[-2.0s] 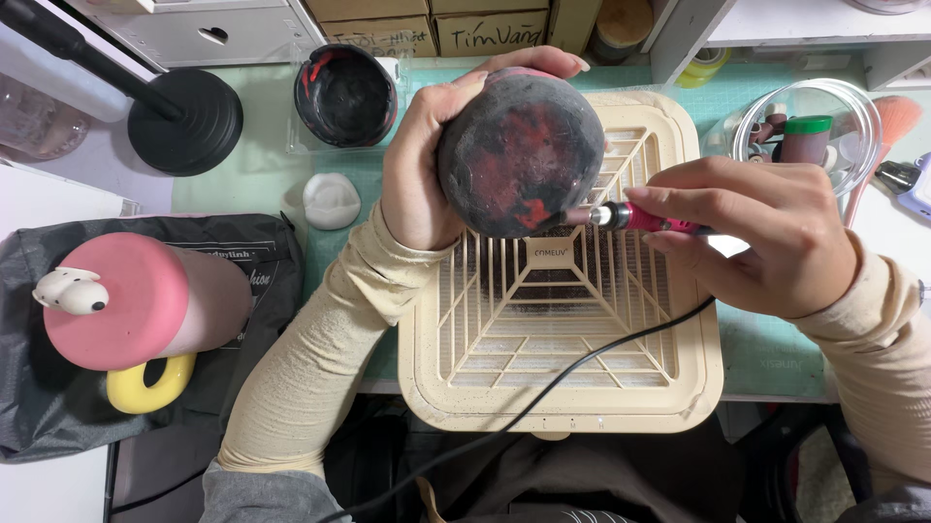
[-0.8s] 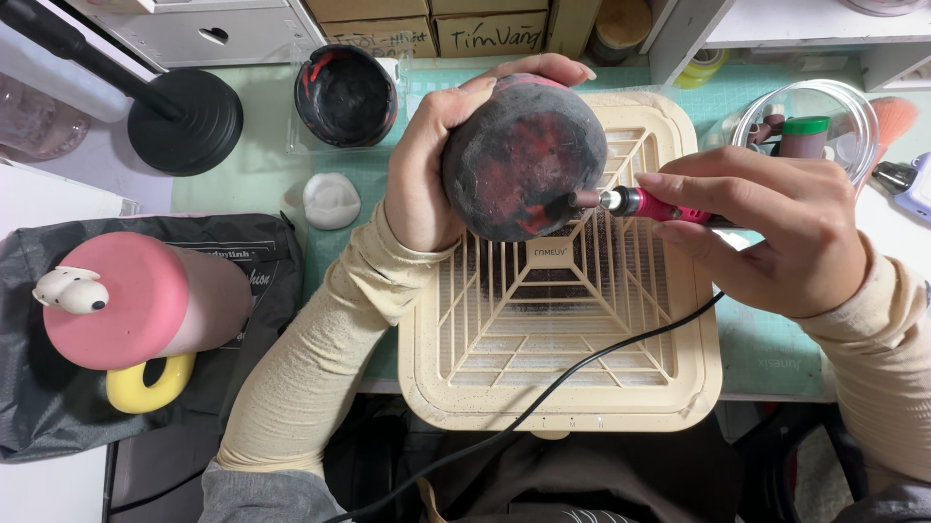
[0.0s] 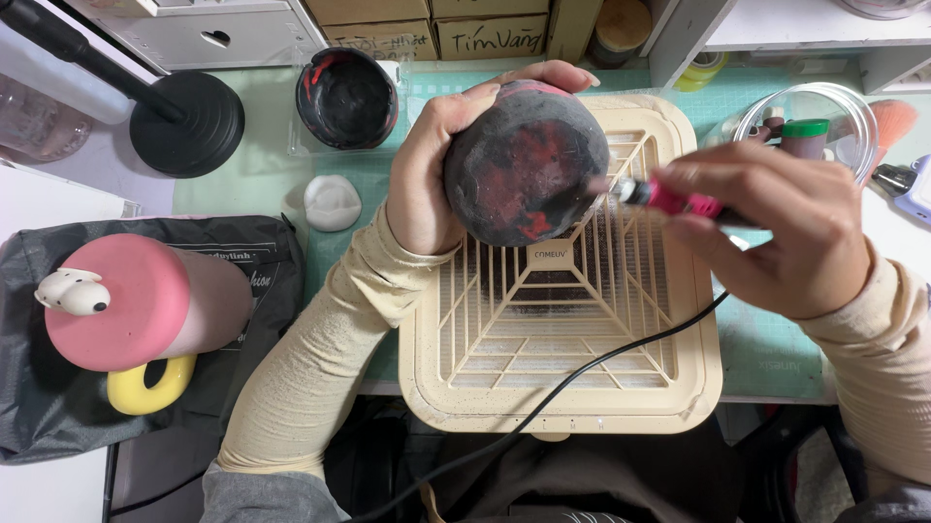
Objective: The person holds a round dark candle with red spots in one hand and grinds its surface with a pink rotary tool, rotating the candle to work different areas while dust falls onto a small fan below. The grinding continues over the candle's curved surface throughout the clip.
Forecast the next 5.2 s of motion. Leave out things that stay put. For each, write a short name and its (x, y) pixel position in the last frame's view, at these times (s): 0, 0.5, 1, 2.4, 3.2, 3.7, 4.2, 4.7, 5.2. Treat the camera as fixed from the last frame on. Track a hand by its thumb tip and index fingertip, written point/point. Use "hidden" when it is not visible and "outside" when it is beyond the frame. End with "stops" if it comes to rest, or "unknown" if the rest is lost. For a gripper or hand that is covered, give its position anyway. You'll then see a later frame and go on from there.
pink corded rotary tool: (679, 200) (690, 191) (676, 204) (664, 220) (666, 220) (665, 219) (646, 233) (641, 232) (632, 236)
left hand: (439, 83)/(566, 122) (451, 83)/(569, 130) (447, 84)/(569, 136) (449, 85)/(560, 129) (443, 83)/(564, 110) (435, 76)/(564, 91) (436, 84)/(558, 96) (434, 83)/(557, 109) (430, 85)/(553, 100)
right hand: (662, 210)/(665, 178) (676, 203)/(682, 157) (660, 216)/(665, 186) (656, 228)/(652, 197) (653, 234)/(647, 197) (643, 234)/(643, 198) (627, 252)/(627, 208) stops

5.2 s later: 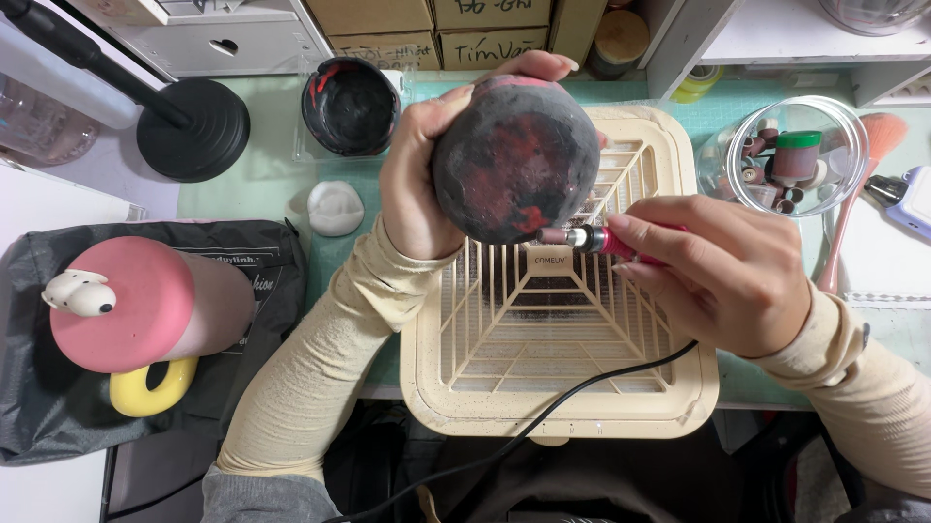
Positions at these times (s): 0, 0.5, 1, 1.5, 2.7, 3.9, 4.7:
pink corded rotary tool: (630, 243) (637, 238) (645, 231) (655, 223) (648, 232) (642, 231) (666, 213)
left hand: (434, 94)/(553, 109) (435, 94)/(552, 87) (438, 97)/(548, 65) (437, 99)/(542, 66) (442, 102)/(547, 76) (447, 101)/(551, 77) (444, 103)/(556, 93)
right hand: (625, 264)/(625, 220) (632, 260)/(636, 217) (631, 245)/(632, 199) (646, 239)/(654, 191) (646, 245)/(640, 207) (637, 249)/(631, 207) (649, 232)/(660, 182)

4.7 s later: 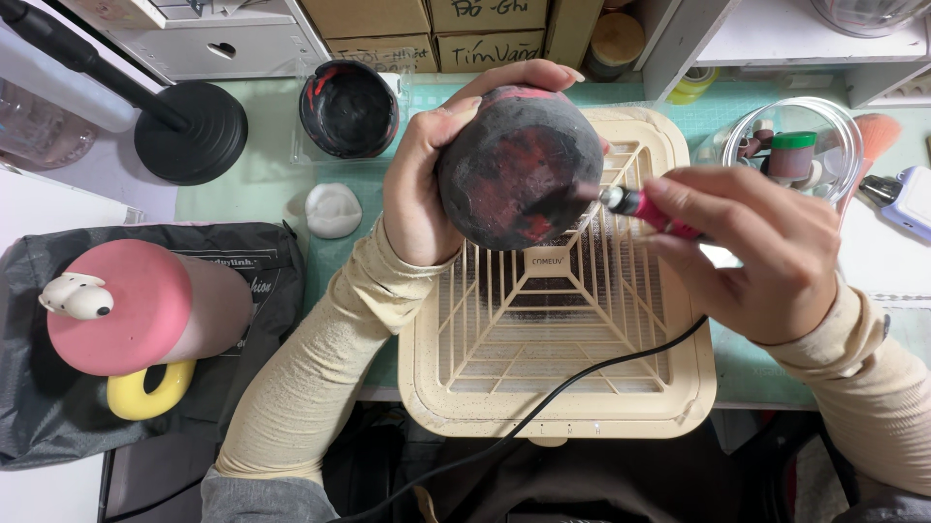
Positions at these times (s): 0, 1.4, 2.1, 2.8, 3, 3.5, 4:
round dark candle with red spots: (521, 169) (524, 173) (530, 177) (534, 186) stops
pink corded rotary tool: (663, 214) (662, 218) (642, 238) (662, 226) (666, 224) (687, 206) (689, 208)
left hand: (442, 104)/(553, 95) (447, 98)/(561, 132) (458, 107)/(562, 131) (479, 113)/(578, 133) (484, 118)/(580, 132) stops
right hand: (647, 232)/(658, 183) (648, 235)/(647, 193) (641, 258)/(632, 215) (648, 242)/(644, 201) (651, 242)/(650, 199) (672, 221)/(688, 173) (676, 226)/(680, 176)

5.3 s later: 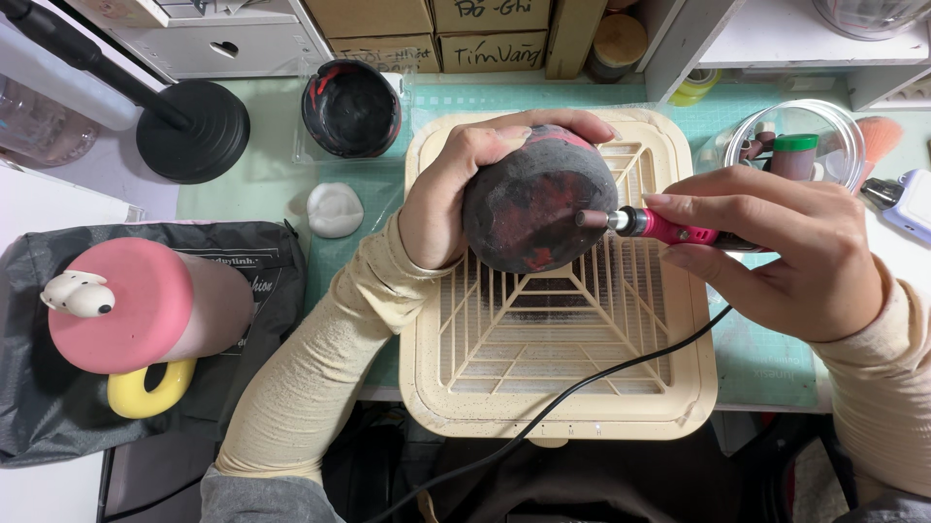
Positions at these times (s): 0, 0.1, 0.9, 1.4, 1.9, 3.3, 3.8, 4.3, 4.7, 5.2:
round dark candle with red spots: (540, 199) (539, 200) (539, 200) (530, 189) (515, 177) (516, 173) (517, 175) (516, 170) (511, 165) (516, 162)
pink corded rotary tool: (673, 228) (686, 213) (689, 213) (697, 211) (645, 224) (653, 226) (641, 236) (639, 238) (645, 234) (647, 241)
left hand: (497, 126)/(591, 146) (495, 126)/(589, 146) (497, 124)/(591, 148) (476, 116)/(577, 128) (460, 80)/(549, 98) (445, 102)/(540, 89) (441, 108)/(538, 94) (444, 110)/(527, 90) (431, 107)/(519, 83) (440, 107)/(512, 79)
right hand: (667, 248)/(661, 198) (675, 233)/(679, 181) (678, 234)/(680, 182) (679, 231)/(690, 179) (647, 241)/(633, 197) (649, 249)/(641, 198) (639, 251)/(626, 212) (637, 251)/(623, 214) (638, 253)/(628, 210) (639, 265)/(632, 215)

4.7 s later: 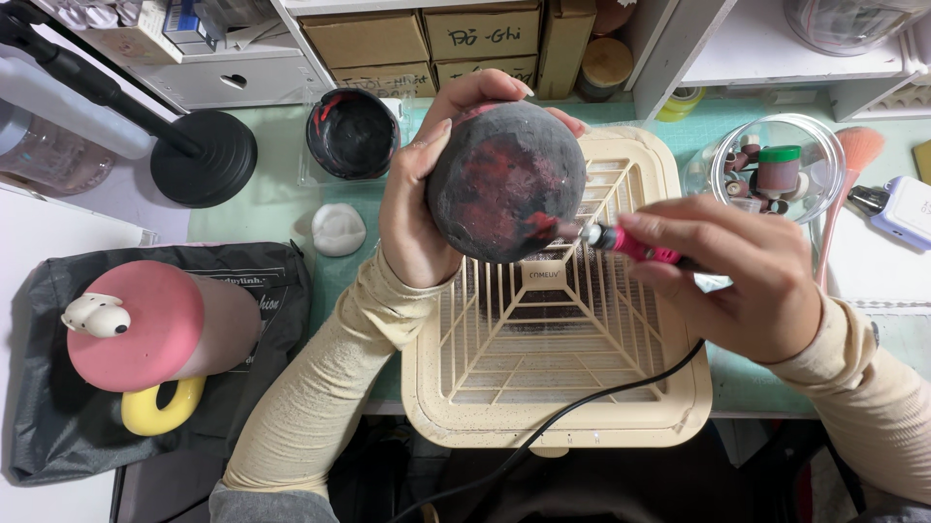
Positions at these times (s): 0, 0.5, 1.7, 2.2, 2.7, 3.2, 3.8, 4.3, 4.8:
pink corded rotary tool: (640, 244) (642, 251) (666, 240) (661, 239) (666, 239) (651, 254) (652, 250) (660, 243) (665, 244)
left hand: (428, 130)/(512, 105) (437, 130)/(505, 101) (441, 116)/(492, 97) (445, 120)/(494, 99) (444, 120)/(495, 105) (439, 127)/(496, 103) (440, 134)/(491, 102) (435, 134)/(491, 104) (438, 142)/(493, 106)
right hand: (634, 264)/(622, 221) (636, 275)/(626, 227) (653, 254)/(654, 206) (650, 261)/(654, 209) (653, 257)/(659, 205) (643, 279)/(641, 223) (639, 278)/(644, 222) (646, 268)/(659, 214) (655, 263)/(658, 207)

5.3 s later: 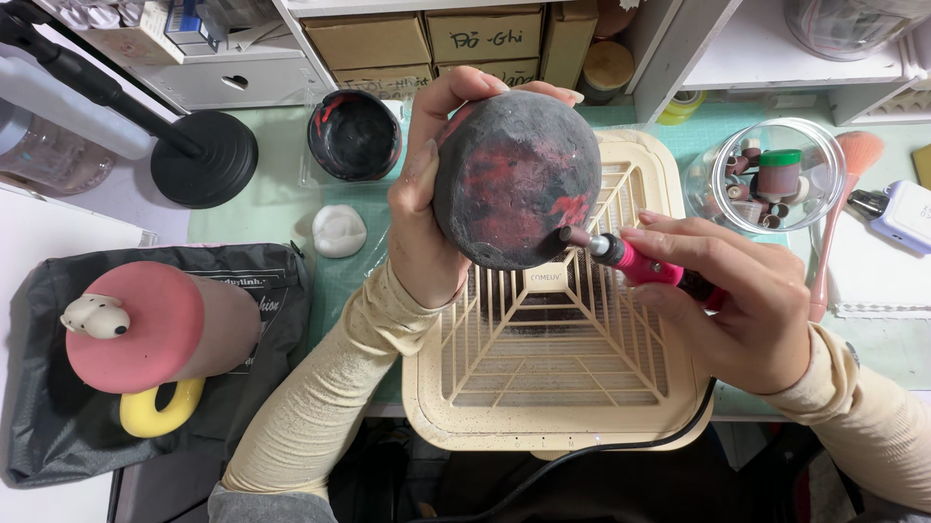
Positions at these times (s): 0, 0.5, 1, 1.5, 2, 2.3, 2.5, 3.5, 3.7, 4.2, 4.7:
pink corded rotary tool: (647, 264) (655, 257) (669, 242) (671, 244) (666, 248) (667, 240) (655, 257) (651, 259) (665, 245) (668, 248) (648, 270)
right hand: (642, 289)/(639, 232) (642, 281)/(646, 225) (662, 260)/(667, 207) (667, 265)/(673, 209) (650, 267)/(654, 212) (658, 264)/(663, 209) (641, 281)/(647, 226) (639, 284)/(638, 228) (656, 267)/(669, 207) (657, 267)/(664, 212) (643, 293)/(647, 238)

